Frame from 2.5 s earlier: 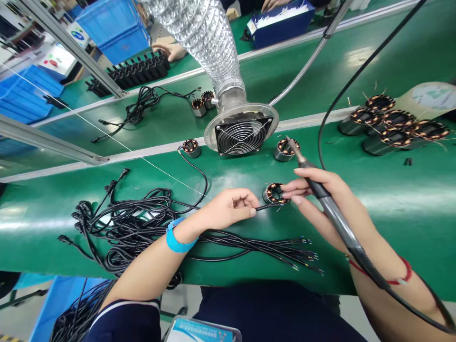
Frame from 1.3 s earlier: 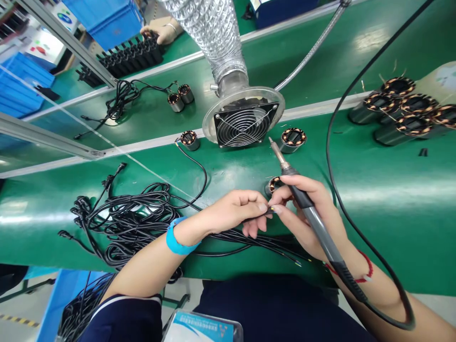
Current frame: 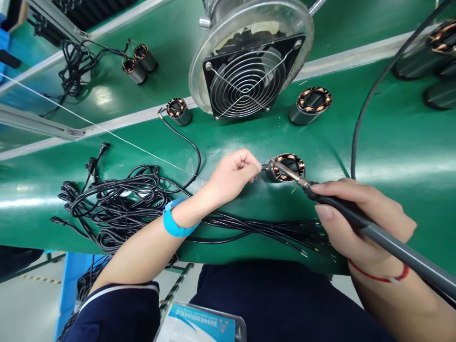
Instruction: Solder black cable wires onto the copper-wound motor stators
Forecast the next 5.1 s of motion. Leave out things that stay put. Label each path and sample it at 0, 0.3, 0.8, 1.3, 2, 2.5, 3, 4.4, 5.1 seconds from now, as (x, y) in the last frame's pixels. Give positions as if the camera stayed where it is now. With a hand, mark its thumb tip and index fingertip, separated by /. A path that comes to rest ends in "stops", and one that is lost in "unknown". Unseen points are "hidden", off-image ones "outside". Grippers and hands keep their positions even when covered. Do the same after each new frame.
soldering iron: (363, 225) (356, 224) (357, 217) (354, 186) (306, 177) (376, 195) (383, 259) (312, 180) (310, 187)
black cable: (258, 170) (258, 169) (258, 167) (258, 166) (256, 165) (251, 172) (261, 181) (262, 179) (258, 176)
thin silver solder wire: (128, 142) (134, 142) (137, 139) (132, 135) (122, 125) (122, 135) (140, 148) (139, 154) (133, 146)
left hand: (258, 167)/(257, 171) (258, 167)/(258, 170) (258, 166)/(258, 169) (259, 164)/(258, 168) (258, 164)/(255, 168) (258, 178)/(259, 181) (264, 182)/(262, 185) (264, 183)/(264, 182) (261, 172)/(260, 176)
right hand: (311, 201)/(309, 189) (306, 202)/(302, 190) (306, 203)/(319, 179) (302, 170)/(302, 129) (274, 168)/(274, 135) (316, 177)/(332, 138) (330, 228)/(328, 222) (287, 176)/(269, 151) (278, 178)/(275, 153)

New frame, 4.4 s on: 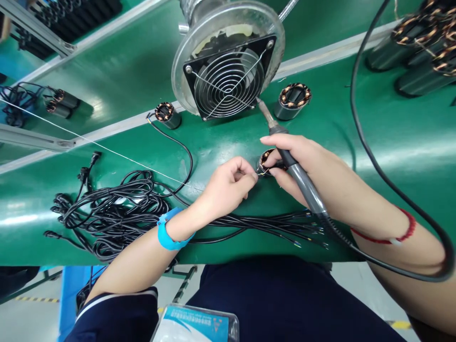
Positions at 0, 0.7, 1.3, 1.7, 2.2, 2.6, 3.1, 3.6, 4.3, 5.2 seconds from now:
soldering iron: (296, 171) (293, 177) (309, 176) (293, 169) (323, 187) (349, 234) (337, 233) (337, 231) (294, 172) (282, 172)
black cable: (251, 175) (246, 172) (238, 171) (238, 168) (236, 169) (242, 171) (241, 172) (242, 172) stops
thin silver solder wire: (128, 159) (121, 152) (117, 138) (115, 136) (118, 136) (128, 149) (133, 152) (133, 154) (126, 150) (116, 155)
left hand: (253, 178)/(253, 178) (249, 168)/(248, 172) (244, 172)/(247, 177) (243, 170)/(245, 173) (243, 171)/(244, 175) (246, 176)/(245, 177) (244, 176)/(246, 176) (247, 175)/(246, 177) (247, 175)/(247, 175) (246, 171)/(242, 175)
right hand: (274, 170)/(253, 147) (265, 172)/(258, 147) (282, 174)/(266, 147) (263, 167)/(251, 143) (283, 169)/(280, 136) (301, 212)/(295, 205) (294, 211)/(288, 207) (293, 211)/(284, 202) (267, 170)/(258, 141) (266, 172)/(254, 143)

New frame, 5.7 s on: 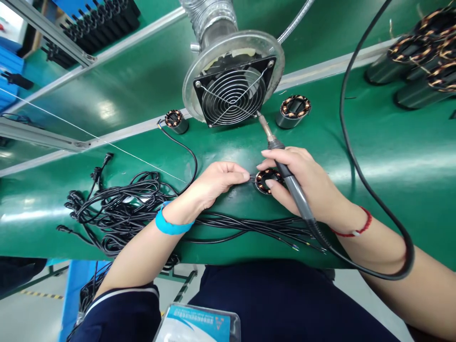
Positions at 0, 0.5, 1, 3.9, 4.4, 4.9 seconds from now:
soldering iron: (291, 182) (288, 190) (327, 175) hidden hidden hidden
copper-wound motor stator: (267, 181) (266, 182) (209, 151) (145, 84) (149, 70) (64, 90)
black cable: (249, 178) (252, 180) (182, 171) (91, 81) (81, 82) (20, 108)
thin silver solder wire: (128, 153) (114, 143) (101, 110) hidden hidden outside
left hand: (253, 176)/(246, 179) (259, 186)/(256, 192) (187, 136)/(192, 139) (155, 112)/(151, 110) (148, 82)/(142, 80) (198, 171)/(196, 177)
right hand: (268, 180)/(258, 156) (263, 174)/(256, 159) (291, 163)/(288, 135) unknown

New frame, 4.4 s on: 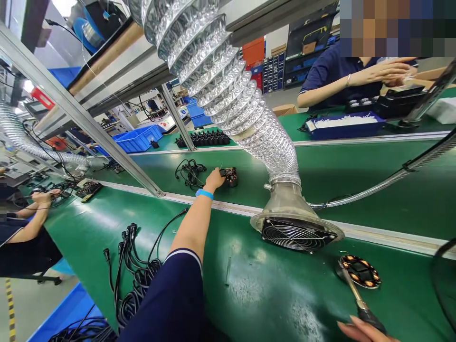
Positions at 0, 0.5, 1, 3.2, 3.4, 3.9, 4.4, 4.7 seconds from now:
copper-wound motor stator: (231, 179) (193, 209) stops
black cable: (192, 174) (163, 188) stops
thin silver solder wire: hidden (153, 192) (206, 243) stops
left hand: (224, 177)/(220, 174) (239, 276)/(234, 280) outside (223, 334)/(234, 327) outside outside outside outside

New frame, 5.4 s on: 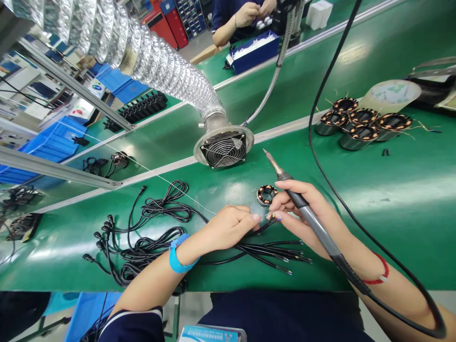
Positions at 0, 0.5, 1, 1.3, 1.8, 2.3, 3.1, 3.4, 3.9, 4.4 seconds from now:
soldering iron: (310, 216) (293, 212) (310, 228) (305, 227) (306, 226) (300, 223) (290, 209) (276, 207) (277, 206) (298, 205)
black cable: (261, 228) (247, 207) (247, 196) (248, 196) (248, 195) (248, 195) (247, 195) (248, 196) (244, 196) (241, 200)
thin silver solder wire: (153, 174) (147, 178) (154, 186) (160, 187) (164, 186) (164, 188) (161, 186) (160, 186) (161, 183) (160, 189)
left hand: (265, 212)/(259, 236) (252, 204)/(248, 208) (247, 195)/(246, 199) (248, 194)/(247, 198) (247, 193)/(247, 197) (247, 193)/(247, 197) (247, 194)/(247, 195) (248, 194)/(246, 196) (250, 196)/(249, 198) (247, 201)/(250, 203)
right hand: (274, 211)/(275, 188) (269, 205)/(265, 184) (283, 216)/(277, 209) (279, 215)/(274, 209) (280, 215)/(274, 206) (278, 214)/(272, 195) (267, 198)/(261, 181) (258, 197)/(250, 182) (256, 197)/(252, 181) (272, 196)/(268, 178)

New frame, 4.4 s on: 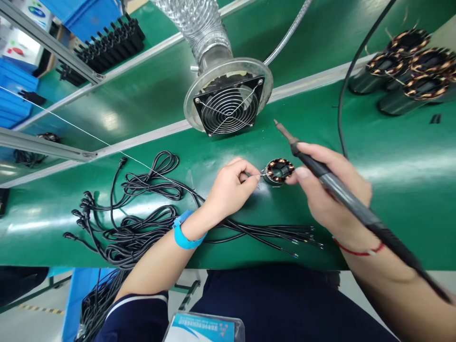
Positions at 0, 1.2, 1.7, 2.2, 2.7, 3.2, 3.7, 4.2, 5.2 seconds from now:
soldering iron: (335, 186) (354, 234) (348, 227) (312, 196) (296, 200) (304, 196) (311, 196) (318, 196) (348, 241)
black cable: (246, 177) (252, 181) (252, 179) (252, 179) (263, 180) (260, 180) (258, 179) (251, 181) (251, 179)
thin silver solder wire: (135, 161) (160, 166) (157, 164) (151, 160) (146, 168) (155, 144) (152, 147) (150, 165) (159, 161)
left hand: (254, 178)/(258, 180) (256, 179)/(262, 184) (255, 179)/(262, 184) (256, 176)/(262, 181) (265, 180)/(264, 182) (266, 184)/(272, 186) (258, 181)/(264, 186) (259, 182)/(263, 185) (260, 178)/(266, 182)
right hand: (292, 173)/(293, 146) (313, 216)/(309, 208) (301, 202)/(300, 187) (280, 184)/(279, 154) (275, 183)/(273, 162) (274, 186)/(277, 158) (279, 186)/(278, 161) (287, 181)/(290, 155) (306, 219)/(304, 212)

